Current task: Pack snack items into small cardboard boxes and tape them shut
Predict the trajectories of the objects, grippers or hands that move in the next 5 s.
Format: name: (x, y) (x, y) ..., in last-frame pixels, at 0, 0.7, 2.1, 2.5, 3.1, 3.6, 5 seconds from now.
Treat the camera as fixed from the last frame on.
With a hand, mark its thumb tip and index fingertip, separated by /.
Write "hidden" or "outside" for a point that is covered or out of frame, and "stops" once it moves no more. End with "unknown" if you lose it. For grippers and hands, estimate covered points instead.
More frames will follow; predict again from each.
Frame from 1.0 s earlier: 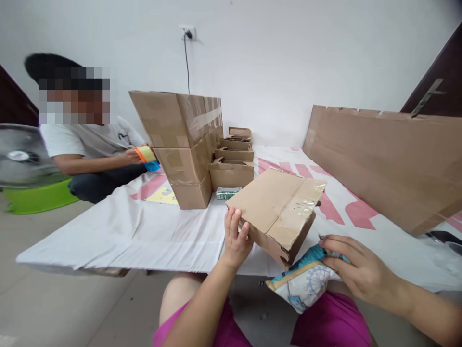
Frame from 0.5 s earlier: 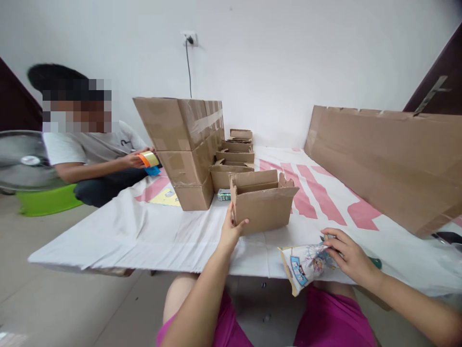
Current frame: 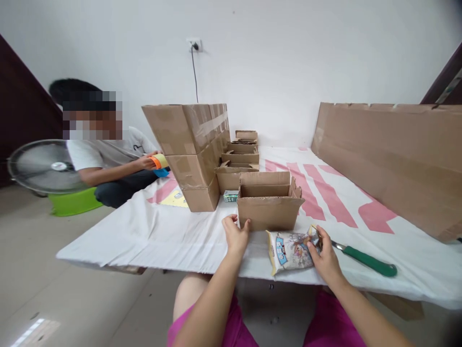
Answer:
small open cardboard box: (269, 204) (272, 186) (272, 186) (272, 186) (272, 186) (272, 186) (255, 191)
blue and white snack bag: (292, 251) (295, 247) (268, 212) (269, 213) (268, 212) (271, 218) (253, 225)
left hand: (247, 219)/(238, 216) (284, 250)/(281, 240) (251, 214)/(248, 210) unknown
right hand: (310, 241)/(314, 226) (311, 243)/(316, 229) (288, 216)/(287, 213) (291, 216)/(290, 213) (292, 217)/(291, 215) (290, 218)/(291, 213) (274, 189)/(270, 191)

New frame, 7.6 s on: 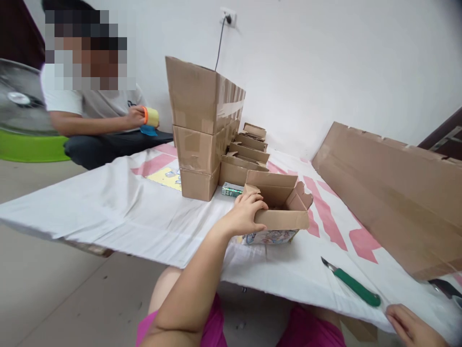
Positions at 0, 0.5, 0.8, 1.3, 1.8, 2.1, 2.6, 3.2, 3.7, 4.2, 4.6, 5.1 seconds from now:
small open cardboard box: (278, 204) (277, 205) (277, 203) (281, 207) (282, 217) (283, 220) (281, 220) (280, 221) (281, 221) (284, 221) (288, 222) (288, 222)
left hand: (265, 228)/(268, 212) (269, 233)/(273, 213) (264, 232)/(266, 205) (278, 243)/(268, 221) (269, 223)/(262, 214) (265, 220)/(267, 200) (263, 221)/(265, 203) (262, 223)/(265, 205) (262, 223)/(266, 205) (262, 223)/(265, 204) (262, 222)/(267, 204) (262, 220)/(265, 192)

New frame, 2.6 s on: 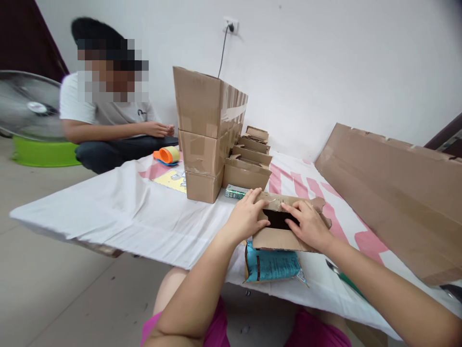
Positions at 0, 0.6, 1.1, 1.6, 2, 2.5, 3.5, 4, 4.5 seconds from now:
small open cardboard box: (284, 222) (284, 223) (284, 223) (287, 223) (291, 223) (291, 223) (283, 235) (273, 218) (272, 215)
left hand: (266, 223)/(268, 205) (266, 225)/(268, 206) (266, 224)/(269, 207) (266, 224)/(268, 206) (266, 223)/(270, 205) (265, 222)/(268, 194) (259, 203)/(252, 191) (243, 188)/(236, 192) (256, 204)/(255, 206)
right hand: (289, 217)/(282, 204) (288, 215)/(282, 209) (289, 215)/(282, 212) (314, 229)/(312, 227) (399, 313)/(409, 326) (399, 310)/(400, 310) unknown

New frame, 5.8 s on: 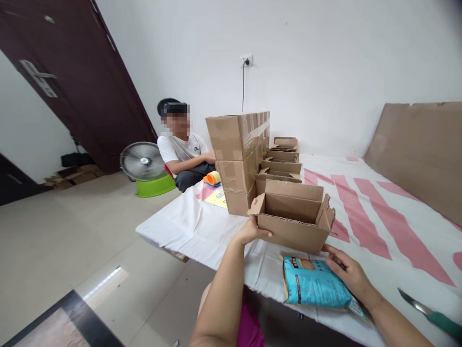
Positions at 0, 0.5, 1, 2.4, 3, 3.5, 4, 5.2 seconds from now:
small open cardboard box: (292, 218) (285, 213) (280, 203) stops
blue and white snack bag: (318, 283) (316, 283) (316, 284) (329, 225) (286, 238) (282, 234) (285, 235) (280, 234)
left hand: (273, 235)/(254, 199) (270, 228)/(252, 205) (290, 260)/(277, 264) (310, 232)/(305, 213) (267, 241)/(267, 230) (262, 233)/(258, 224) (271, 235)/(269, 225) (282, 245)/(276, 240)
right hand: (327, 260)/(323, 247) (325, 258)/(321, 252) (323, 257)/(321, 257) (345, 227)/(343, 220) (302, 247)/(303, 236) (305, 252)/(304, 248) (303, 253)/(302, 252) (303, 255)/(301, 252)

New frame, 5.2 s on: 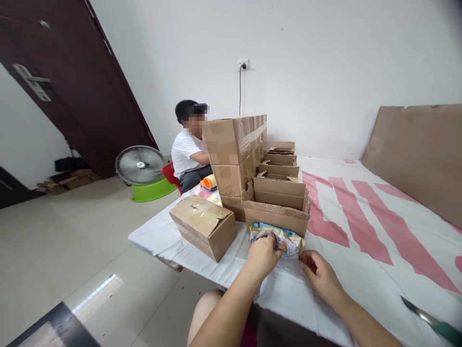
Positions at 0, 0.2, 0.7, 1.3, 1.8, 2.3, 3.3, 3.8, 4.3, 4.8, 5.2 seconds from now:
small open cardboard box: (277, 206) (277, 206) (277, 206) (278, 205) (279, 198) (278, 199) (278, 193) stops
blue and white snack bag: (278, 241) (277, 241) (277, 240) (277, 238) (276, 228) (275, 228) (278, 218) (278, 227) stops
small taped cardboard box: (204, 227) (204, 227) (204, 227) (204, 227) (204, 227) (204, 227) (204, 227) (204, 227) (243, 234) (272, 239) (331, 260)
left hand: (281, 252)/(275, 247) (279, 254)/(275, 246) (275, 253)/(267, 247) (276, 250)/(269, 244) (276, 246)/(270, 234) (273, 237)/(270, 233) (277, 246)/(273, 220) (207, 235)/(205, 220) unknown
right hand: (302, 262)/(301, 259) (302, 263)/(301, 260) (302, 263)/(301, 260) (302, 264)/(300, 261) (301, 264)/(300, 260) (302, 265)/(300, 262) (301, 267)/(299, 265) (301, 268)/(299, 267) (299, 269)/(298, 269) (306, 266)/(302, 247) (371, 291)/(365, 277)

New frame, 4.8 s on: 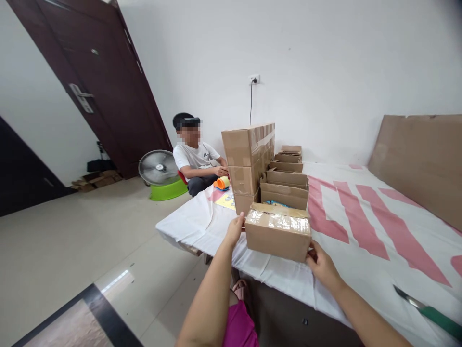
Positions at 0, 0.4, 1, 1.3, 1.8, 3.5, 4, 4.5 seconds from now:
small taped cardboard box: (278, 232) (331, 252) (351, 257) (349, 259) (350, 258) (346, 253) (345, 256) (337, 253)
left hand: (244, 211)/(250, 223) (290, 234)/(288, 240) (304, 232)/(303, 248) (300, 248)/(300, 258) (298, 250)/(299, 254) (296, 239)/(298, 230) (291, 236)/(292, 236) (292, 240)/(293, 218)
right hand: (307, 255)/(304, 239) (366, 279)/(362, 268) (387, 291)/(383, 287) (389, 292)/(383, 289) (387, 291)/(381, 284) unknown

